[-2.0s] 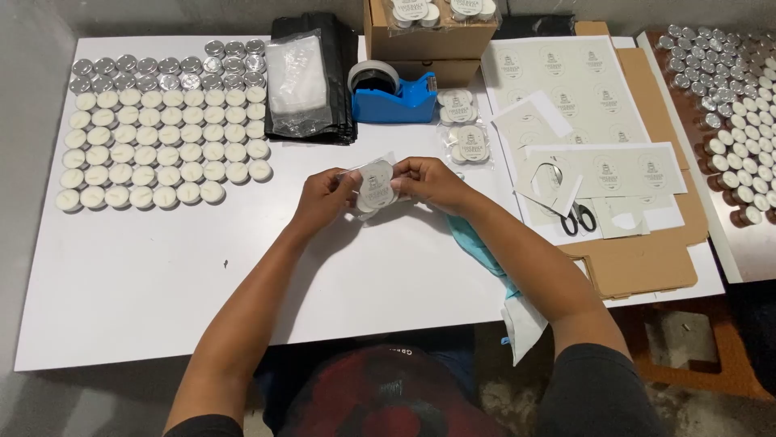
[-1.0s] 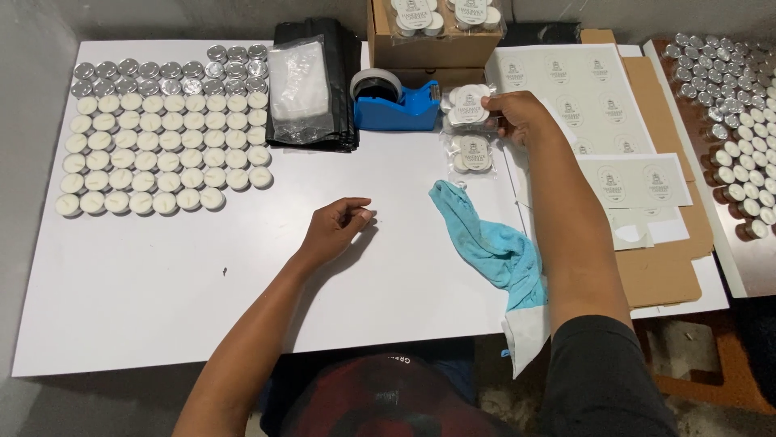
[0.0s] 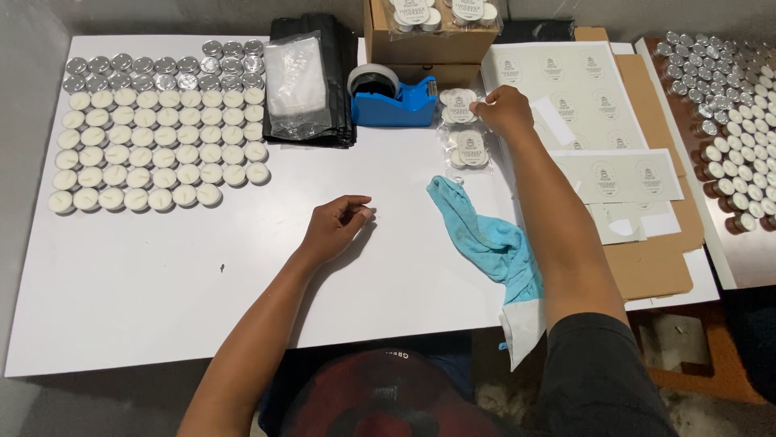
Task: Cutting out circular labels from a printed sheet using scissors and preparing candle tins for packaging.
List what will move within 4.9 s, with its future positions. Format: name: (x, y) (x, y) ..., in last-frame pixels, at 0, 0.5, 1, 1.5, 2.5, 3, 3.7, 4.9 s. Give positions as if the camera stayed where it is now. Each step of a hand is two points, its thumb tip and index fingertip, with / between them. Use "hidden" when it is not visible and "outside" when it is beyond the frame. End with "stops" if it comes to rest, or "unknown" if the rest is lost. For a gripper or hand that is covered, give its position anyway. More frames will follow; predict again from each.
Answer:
strip of printed labels: (612, 177) (612, 177) (612, 177) (616, 177) (706, 105) (469, 169) (404, 179) (389, 162)
black-handled scissors: (569, 221) (569, 221) (569, 221) (569, 221) (569, 221) (569, 221) (567, 213) (472, 214)
left hand: (367, 213)/(370, 202) (363, 214)/(368, 204) (361, 213)/(366, 204) (363, 210)/(365, 202) (360, 211)/(363, 202) (336, 199)/(348, 180) (348, 196)/(343, 189) (333, 170)/(332, 172)
right hand: (480, 107)/(490, 101) (554, 136)/(553, 125) (627, 188)/(642, 183) (630, 185)/(688, 181) outside (579, 145)/(588, 145) (582, 218)/(583, 200) (471, 227)/(464, 213)

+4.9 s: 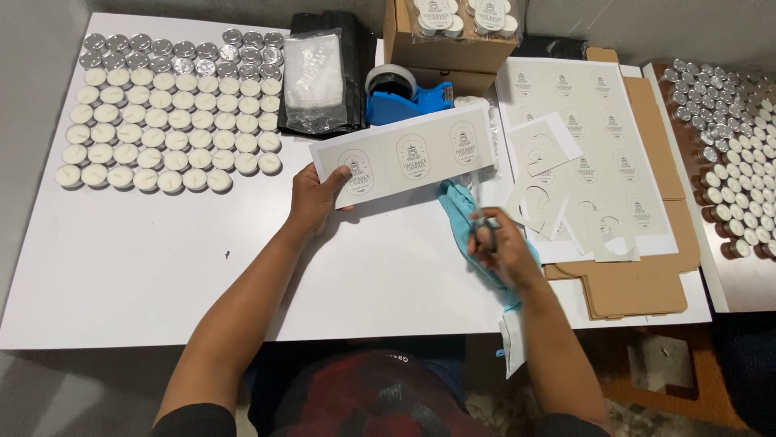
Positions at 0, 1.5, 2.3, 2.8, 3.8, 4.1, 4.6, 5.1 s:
strip of printed labels: (407, 157) (423, 165) (420, 165) (414, 176) (416, 175) (416, 175) (423, 180) (425, 178)
black-handled scissors: (480, 216) (409, 222) (408, 222) (411, 219) (415, 217) (415, 217) (422, 217) (423, 220)
left hand: (348, 163)/(345, 165) (358, 174)/(355, 174) (357, 175)/(355, 175) (365, 182)/(363, 180) (369, 190)/(369, 184) (368, 188)/(368, 183) (379, 192)/(379, 189) (377, 191)/(378, 189)
right hand: (478, 229)/(472, 215) (407, 242)/(401, 230) (403, 246)/(404, 230) (405, 242)/(404, 228) (409, 240)/(411, 222) (409, 240)/(413, 220) (412, 238)/(432, 232) (413, 239)/(417, 217)

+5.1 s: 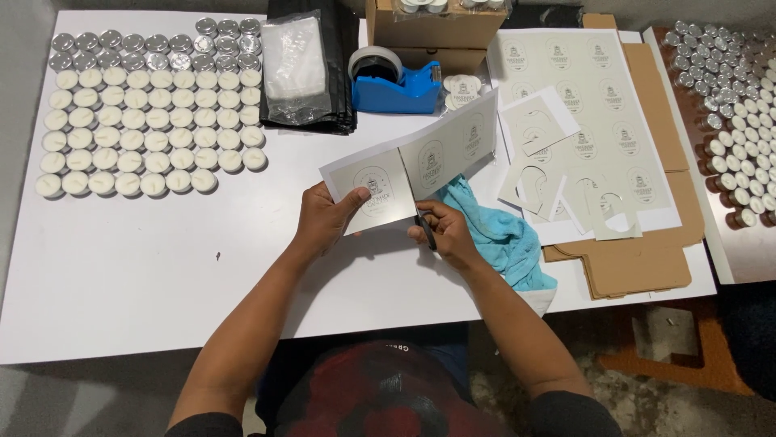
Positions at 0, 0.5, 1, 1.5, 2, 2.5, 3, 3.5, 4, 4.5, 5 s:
strip of printed labels: (416, 166) (422, 167) (417, 172) (417, 173) (417, 173) (441, 155) (441, 155) (496, 131) (565, 146) stops
black-handled scissors: (417, 209) (419, 209) (417, 207) (418, 208) (417, 207) (412, 202) (524, 124) (578, 118) (669, 138) (523, 161) (393, 238)
square piece with a single printed label: hidden hidden hidden hidden hidden (367, 191) (339, 180) (320, 170) (325, 171) (324, 168) (319, 162)
left hand: (366, 183)/(367, 181) (373, 189)/(374, 185) (372, 189)/(372, 188) (373, 190)/(372, 190) (375, 191)/(373, 191) (369, 189)/(366, 189) (336, 174)/(330, 176) (317, 165)/(312, 169) (324, 178)/(321, 166) (318, 175)/(271, 135) (322, 179)/(298, 146)
right hand: (407, 230)/(410, 206) (400, 223)/(400, 199) (396, 225)/(398, 197) (398, 229)/(402, 200) (397, 226)/(400, 197) (397, 222)/(399, 203) (502, 147)/(519, 139) (546, 139)/(564, 124) (634, 159)/(647, 156) (493, 192)/(508, 171) (382, 266)/(382, 245)

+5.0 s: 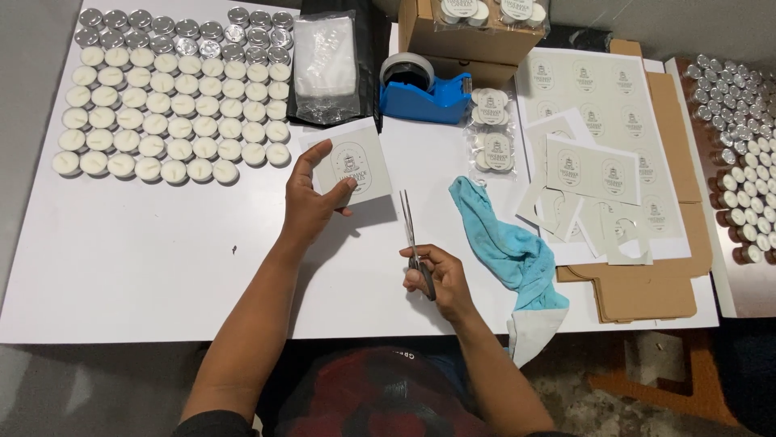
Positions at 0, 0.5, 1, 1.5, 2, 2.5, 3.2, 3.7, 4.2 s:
black-handled scissors: (415, 246) (395, 243) (399, 238) (399, 238) (399, 237) (399, 237) (405, 234) stops
square piece with a single printed label: (348, 165) (366, 178) (367, 179) (371, 182) (371, 181) (372, 179) (382, 190) stops
left hand: (350, 182)/(329, 146) (368, 197)/(347, 157) (369, 198)/(350, 157) (375, 201)/(356, 161) (374, 199)/(355, 160) (373, 201)/(354, 159) (384, 210)/(366, 166) stops
right hand: (403, 275)/(402, 253) (386, 266)/(388, 245) (389, 263)/(392, 241) (389, 263)/(392, 241) (389, 262)/(393, 239) (387, 264)/(394, 239) (393, 258)/(402, 235) stops

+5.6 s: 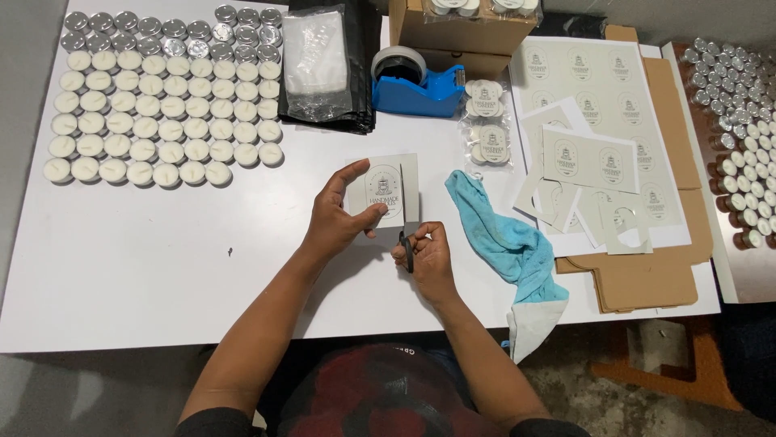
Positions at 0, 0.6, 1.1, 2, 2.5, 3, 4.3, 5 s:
black-handled scissors: (405, 223) (407, 224) (409, 230) (415, 219) (415, 219) (414, 220) (420, 227) (422, 212)
square piece with a single printed label: (381, 189) (385, 193) (387, 197) (395, 205) (395, 205) (393, 206) (391, 212) (394, 191)
left hand: (383, 210)/(365, 166) (386, 214)/(371, 170) (388, 216)/(375, 173) (392, 225)/(381, 179) (391, 226)/(380, 179) (388, 227)/(380, 179) (383, 235)/(384, 188) (393, 193)/(386, 197)
right hand: (393, 248)/(418, 235) (394, 247)/(417, 237) (393, 250)/(420, 231) (397, 247)/(406, 221) (400, 248)/(409, 222) (402, 251)/(408, 224) (416, 260)/(417, 232) (409, 243)/(416, 217)

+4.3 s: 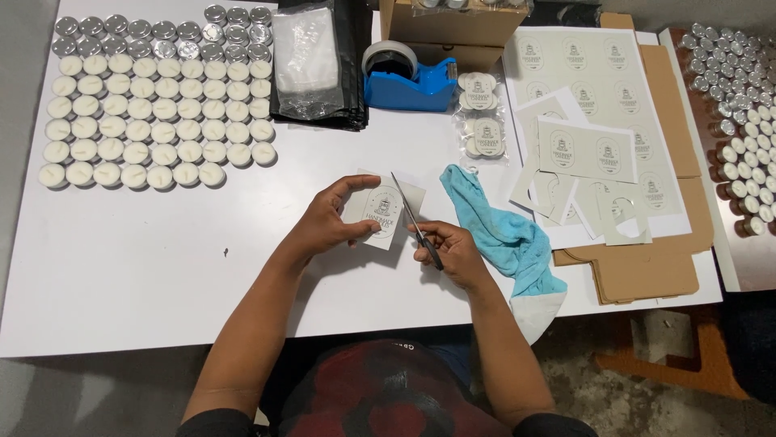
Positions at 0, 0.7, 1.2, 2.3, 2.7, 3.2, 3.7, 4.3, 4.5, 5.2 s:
square piece with a single printed label: (384, 208) (387, 186) (387, 186) (383, 190) (387, 194) (384, 197) (382, 197) (378, 201) (378, 203) (371, 205)
left hand: (377, 231)/(376, 183) (386, 189)/(379, 193) (388, 197)/(376, 199) (381, 203)/(372, 199) (385, 208)/(375, 203) (380, 211)/(371, 204) (380, 212)/(371, 204) (374, 216)/(370, 204) (376, 221)/(372, 206) (366, 218)/(368, 183)
right hand: (411, 255)/(412, 227) (404, 238)/(411, 212) (406, 240)/(413, 209) (413, 248)/(416, 215) (414, 248)/(414, 215) (418, 252)/(417, 220) (415, 256)/(414, 220) stops

